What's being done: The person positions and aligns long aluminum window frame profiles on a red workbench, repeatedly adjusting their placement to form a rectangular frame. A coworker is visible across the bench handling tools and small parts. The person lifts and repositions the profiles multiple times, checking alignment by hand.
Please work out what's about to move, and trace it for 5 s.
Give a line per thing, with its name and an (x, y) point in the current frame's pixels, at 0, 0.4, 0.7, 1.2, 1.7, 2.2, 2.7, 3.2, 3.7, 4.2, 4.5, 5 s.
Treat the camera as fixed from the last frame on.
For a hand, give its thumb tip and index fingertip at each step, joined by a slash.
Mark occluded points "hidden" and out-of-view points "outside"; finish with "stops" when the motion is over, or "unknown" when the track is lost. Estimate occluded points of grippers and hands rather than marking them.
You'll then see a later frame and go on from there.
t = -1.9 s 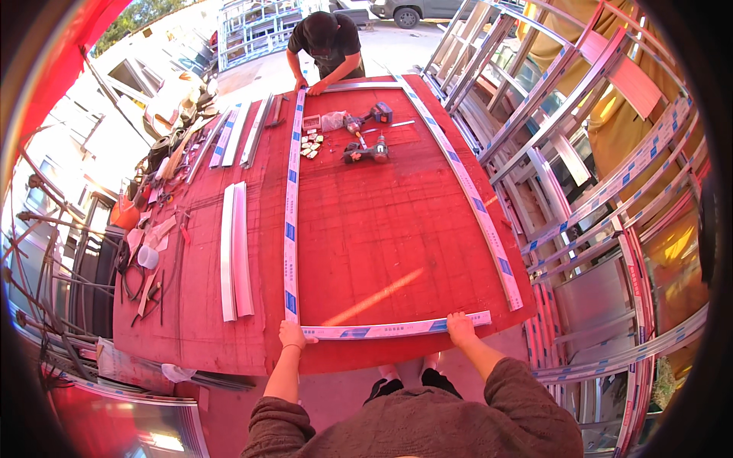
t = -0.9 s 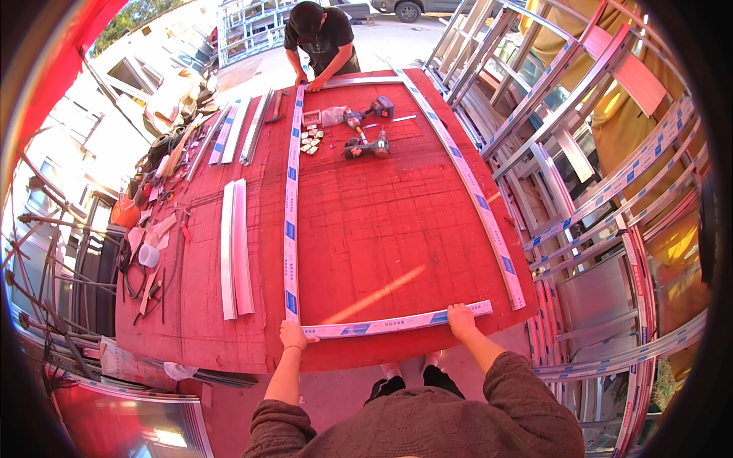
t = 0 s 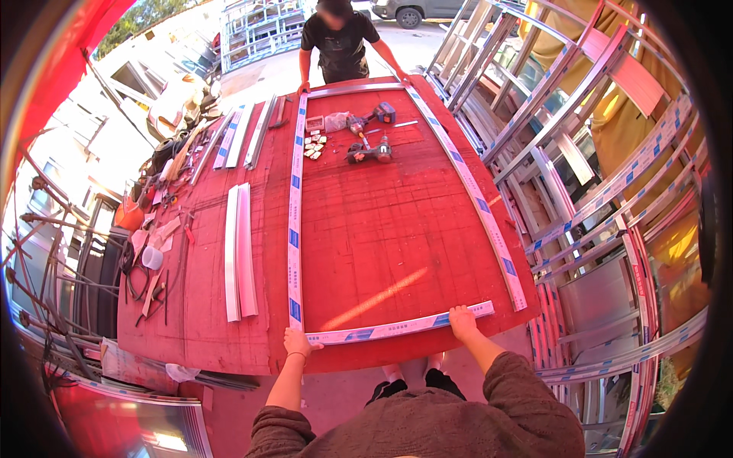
short aluminum profile with blue-labelled film: (397, 329) (398, 329) (397, 329) (397, 329) (397, 331) (400, 343) (402, 352) (398, 355) (399, 341) (386, 376) (384, 389) (451, 406)
long aluminum profile with blue-labelled film: (294, 206) (295, 207) (295, 207) (294, 208) (294, 208) (294, 210) (296, 211) (295, 211) (296, 240) (296, 240) (297, 244) (295, 231)
left hand: (321, 347)/(289, 331) (322, 348)/(290, 333) (321, 348)/(290, 333) (317, 341)/(291, 332) (305, 327)/(291, 329) (306, 327)/(294, 330) (312, 326)/(301, 329) (314, 325)/(303, 328) (313, 326)/(302, 328) (312, 327)/(302, 330) (309, 326)/(299, 330) (303, 313)/(292, 318)
right hand: (456, 319)/(454, 315) (454, 319)/(453, 315) (454, 318)/(453, 315) (453, 318)/(453, 314) (453, 320)/(453, 317) (461, 343)/(461, 337) (467, 356)/(468, 349) (466, 363)/(467, 353) (472, 343)/(472, 333) (457, 404)/(462, 393) (445, 425)/(452, 414) (501, 456)/(510, 445)

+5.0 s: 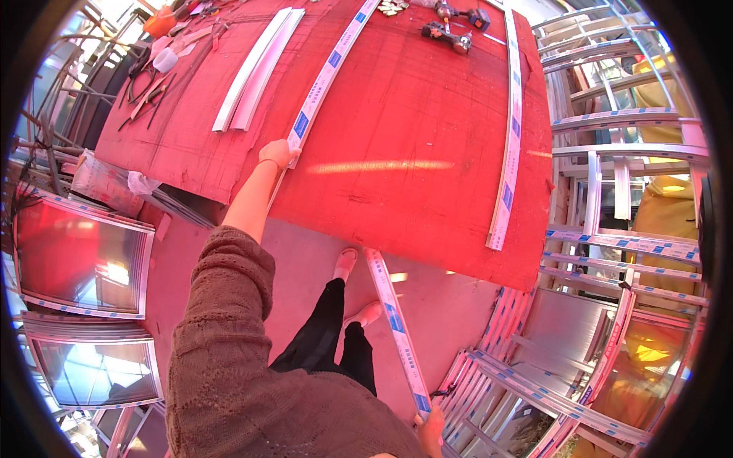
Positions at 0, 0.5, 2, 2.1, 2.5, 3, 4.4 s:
short aluminum profile with blue-labelled film: (400, 332) (408, 280) (411, 165) (411, 165) (411, 165) (411, 165) (444, 154)
long aluminum profile with blue-labelled film: (332, 64) (346, 34) stops
left hand: (298, 151)/(283, 153) (287, 263)/(282, 265) (324, 275)/(317, 272) (328, 274)/(321, 271) (326, 274)/(319, 269) (327, 272)/(320, 267) (327, 278)/(320, 274)
right hand: (415, 417)/(429, 411) (419, 381)/(436, 378) (451, 320)/(451, 323) (453, 317)/(452, 319) (451, 288)/(450, 292) (437, 278)/(436, 281) (445, 226)/(463, 228)

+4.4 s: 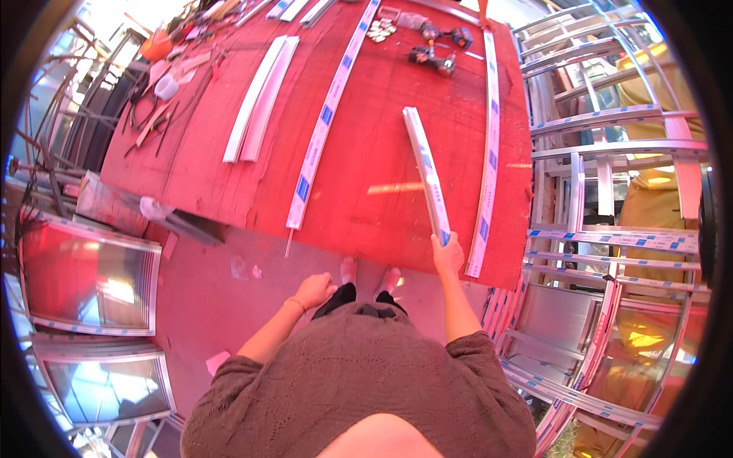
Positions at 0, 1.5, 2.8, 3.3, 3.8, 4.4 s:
short aluminum profile with blue-labelled film: (431, 177) (383, 266) (390, 261) (386, 262) stops
left hand: (335, 288)/(328, 285) (324, 249)/(328, 255) (302, 243)/(304, 245) (296, 243)/(298, 242) stops
right hand: (434, 238)/(450, 238) (437, 289)/(436, 274) (417, 274)/(418, 268) (414, 274)/(414, 267) stops

